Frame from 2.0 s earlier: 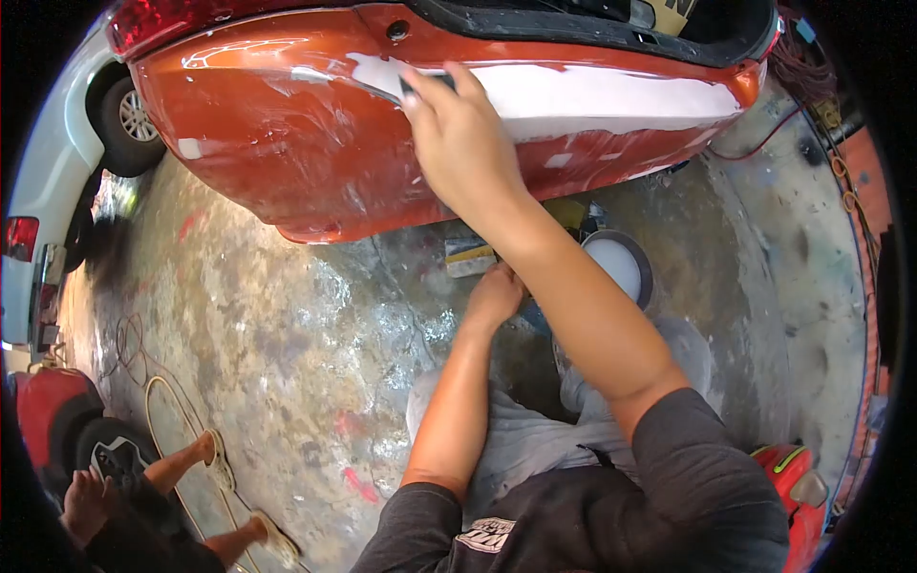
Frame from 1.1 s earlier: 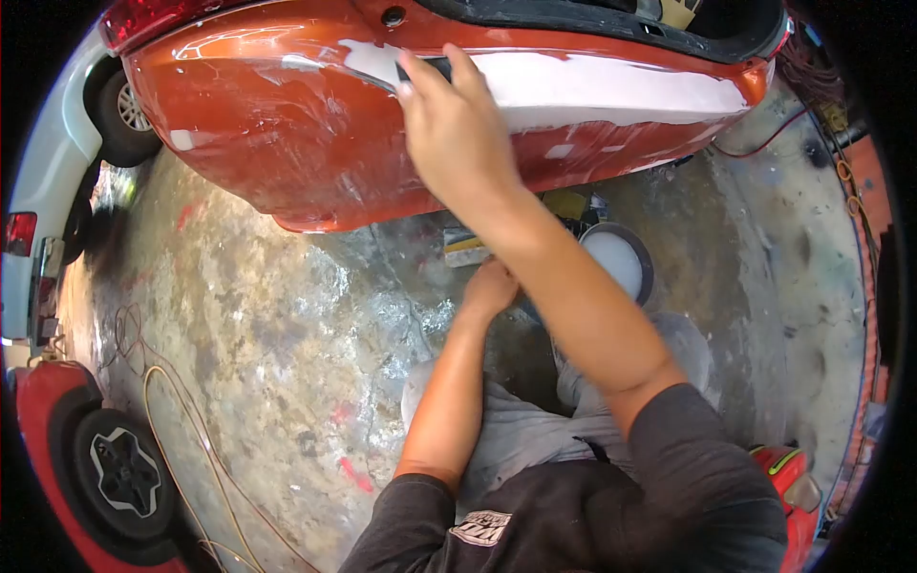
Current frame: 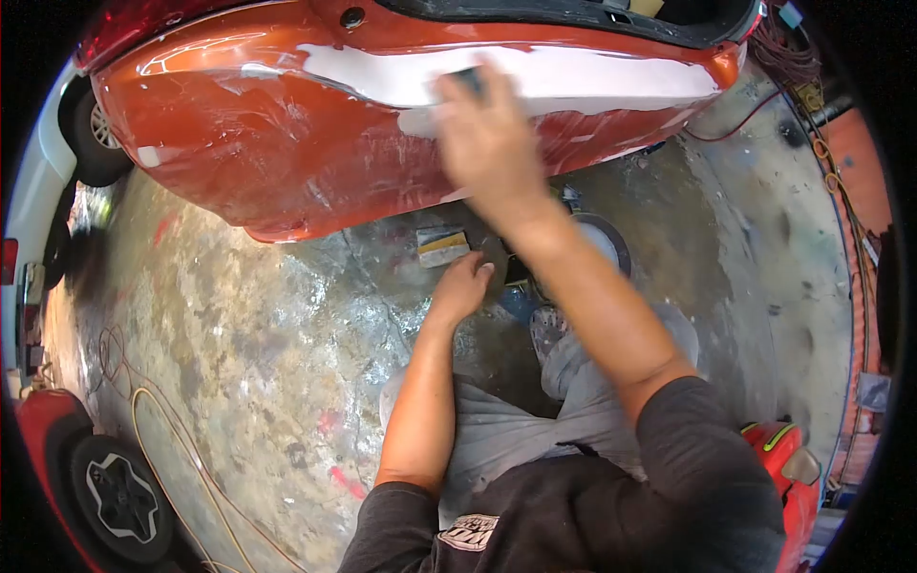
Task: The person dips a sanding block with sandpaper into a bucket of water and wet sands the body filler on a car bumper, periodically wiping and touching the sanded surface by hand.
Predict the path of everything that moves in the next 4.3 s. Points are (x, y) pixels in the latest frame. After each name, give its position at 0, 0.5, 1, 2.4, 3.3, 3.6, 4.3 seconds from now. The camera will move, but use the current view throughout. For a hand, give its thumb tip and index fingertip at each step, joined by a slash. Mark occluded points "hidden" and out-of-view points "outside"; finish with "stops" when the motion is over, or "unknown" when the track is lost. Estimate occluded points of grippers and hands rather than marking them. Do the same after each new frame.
black sanding block wrapped in sandpaper: (464, 85) (556, 70) (487, 57) (586, 241) stops
left hand: (488, 264)/(481, 252) (495, 259)/(486, 249) (526, 245)/(519, 230) (508, 179)/(469, 178) (472, 153)/(469, 90) (364, 154)/(363, 75) (474, 137)/(397, 113)
right hand: (440, 112)/(441, 79) (555, 85)/(551, 61) (456, 68)/(458, 41) (578, 241)/(555, 230) (577, 243)/(566, 239) stops

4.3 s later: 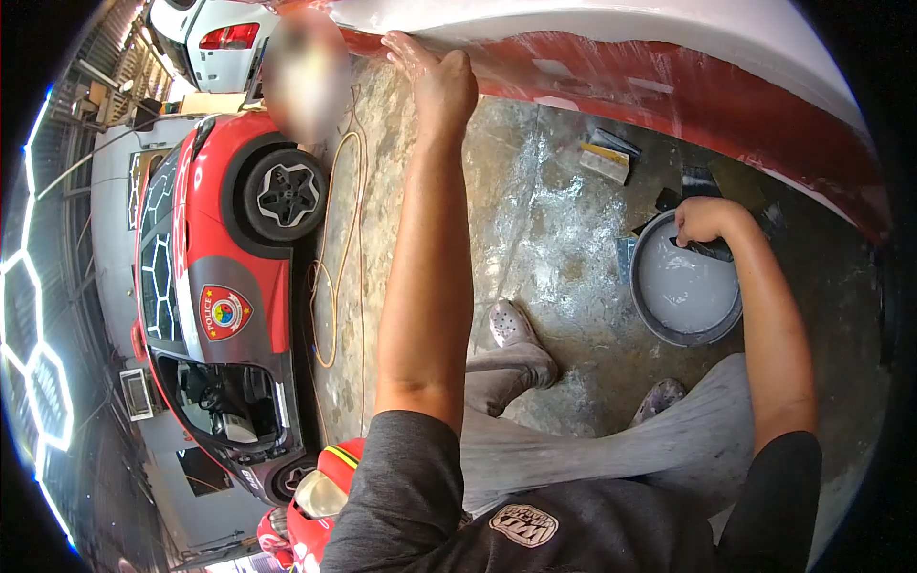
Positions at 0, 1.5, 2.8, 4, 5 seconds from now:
black sanding block wrapped in sandpaper: (708, 248) (707, 249) hidden (387, 59) (375, 27)
left hand: (456, 54)/(394, 36) (428, 55)/(367, 41) (458, 60)/(396, 27) (412, 57)/(383, 59) (362, 22)/(337, 16)
right hand: (682, 249)/(683, 232) (681, 246)/(681, 230) (690, 281)/(699, 273) (357, 71)/(385, 23) outside

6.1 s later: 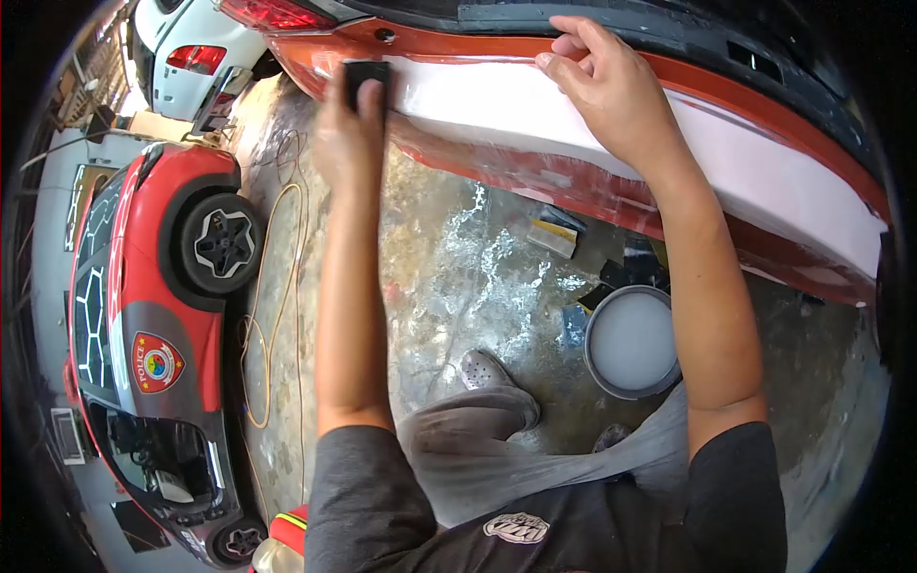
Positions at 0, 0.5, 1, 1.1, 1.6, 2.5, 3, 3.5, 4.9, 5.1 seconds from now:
black sanding block wrapped in sandpaper: (367, 90) (360, 92) (385, 110) (386, 107) (354, 94) (378, 94) (382, 105) (435, 161) (459, 209) (475, 216)
left hand: (376, 84)/(341, 70) (369, 88)/(336, 70) (390, 106)/(353, 87) (387, 106)/(351, 81) (370, 90)/(332, 76) (388, 91)/(349, 72) (391, 97)/(351, 86) (422, 146)/(393, 141) (447, 208)/(446, 193) (471, 212)/(471, 192)
right hand: (543, 61)/(557, 28) (541, 57)/(551, 32) (541, 60)/(552, 34) (542, 59)/(551, 34) (559, 60)/(562, 34) (559, 57)/(564, 27) (559, 65)/(562, 36) (527, 122)/(513, 85) (483, 206)/(453, 156) (490, 249)/(472, 178)

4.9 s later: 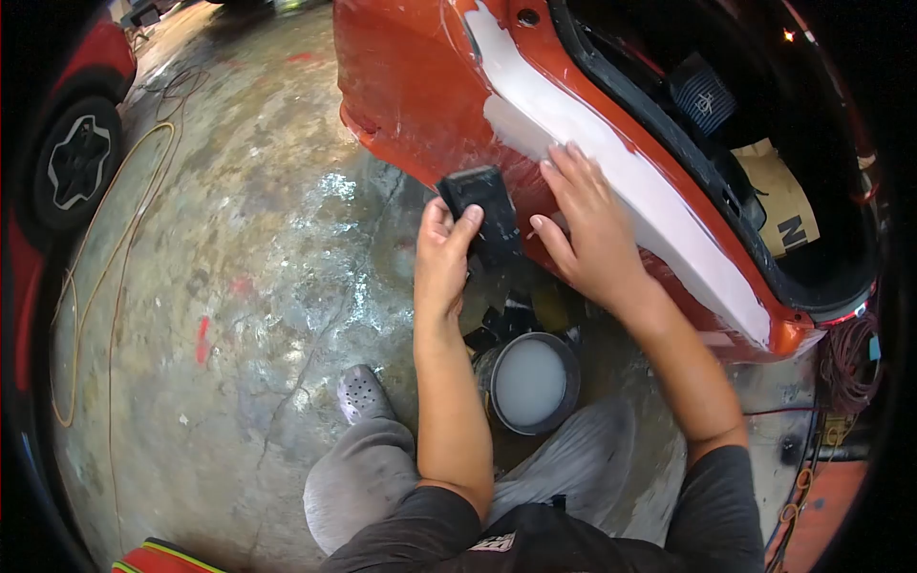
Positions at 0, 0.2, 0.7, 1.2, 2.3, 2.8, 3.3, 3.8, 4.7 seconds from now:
black sanding block wrapped in sandpaper: (483, 212) (504, 227) hidden hidden (516, 86) (558, 151) (518, 133) (489, 115) (474, 141)
left hand: (476, 206)/(468, 190) (505, 221)/(498, 201) (556, 134)/(474, 104) (565, 122)/(489, 87) (494, 125)/(447, 106) (476, 132)/(441, 113) (476, 192)/(475, 176) (487, 211)/(498, 191) (474, 113)/(443, 121)
right hand: (541, 221)/(547, 163) (503, 265)/(536, 190) (524, 362)/(542, 325) (501, 402)/(503, 385) (542, 102)/(494, 96) (581, 172)/(541, 155) (544, 163)/(502, 141) (502, 146)/(481, 125) (504, 379)/(505, 388)

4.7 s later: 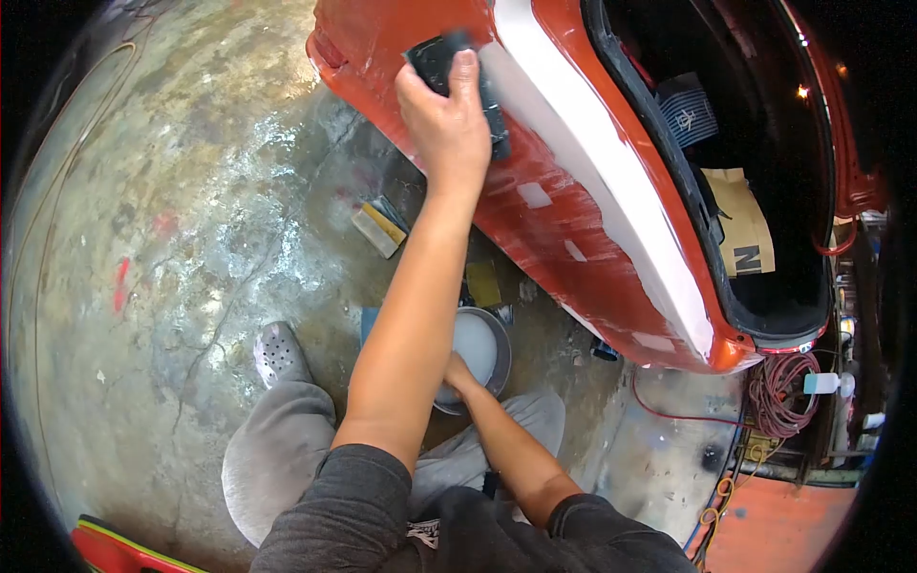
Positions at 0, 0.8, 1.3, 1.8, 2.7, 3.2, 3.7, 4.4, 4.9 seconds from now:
black sanding block wrapped in sandpaper: (458, 86) (486, 63) (517, 120) (509, 106) (495, 57) (495, 60) (501, 97) (499, 73) (498, 77)
left hand: (470, 54)/(427, 59) outside/(432, 13) (521, 91)/(460, 83) (522, 78)/(457, 73) (471, 16)/(424, 29) (470, 13)/(423, 26) (500, 63)/(441, 61) (469, 16)/(431, 32) (481, 35)/(440, 48)
right hand: (431, 351)/(431, 361) (575, 17)/(562, 16) (577, 14)/(559, 15) (568, 17)/(544, 12) (573, 18)/(552, 13) (577, 20)/(557, 14) stops

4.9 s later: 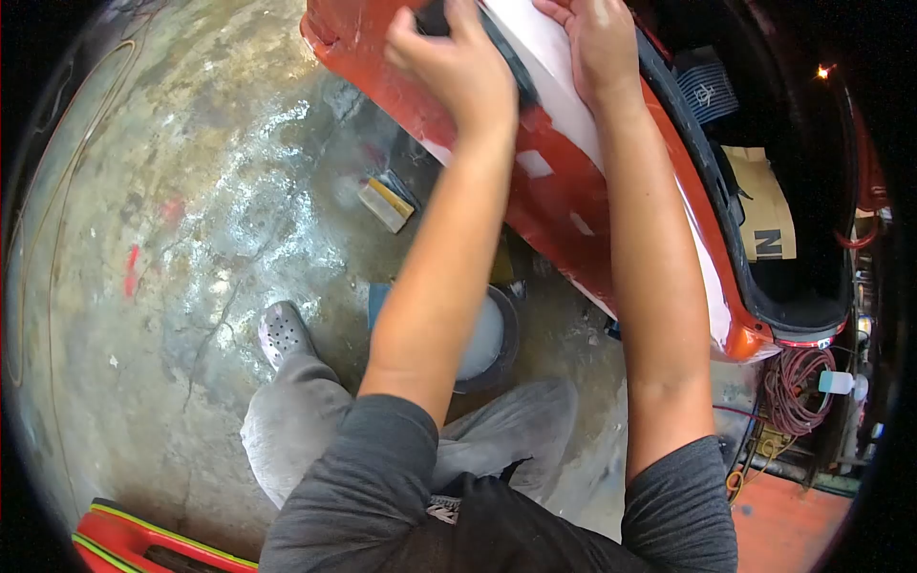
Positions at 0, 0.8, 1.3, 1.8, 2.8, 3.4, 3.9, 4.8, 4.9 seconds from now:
black sanding block wrapped in sandpaper: (484, 39) (475, 39) (528, 113) (557, 142) hidden (454, 348) (508, 171) (507, 40) outside
left hand: outside/(421, 14) (469, 5)/(403, 6) (548, 94)/(480, 79) (571, 114)/(512, 101) (456, 167)/(453, 167) (540, 246)/(534, 257) (416, 54)/(391, 45) (450, 49)/(390, 17) (452, 55)/(386, 18)
right hand: outside outside outside outside (470, 180)/(471, 127) (452, 353)/(456, 352) (509, 218)/(489, 168) (528, 73)/(487, 45) (480, 25)/(441, 7)

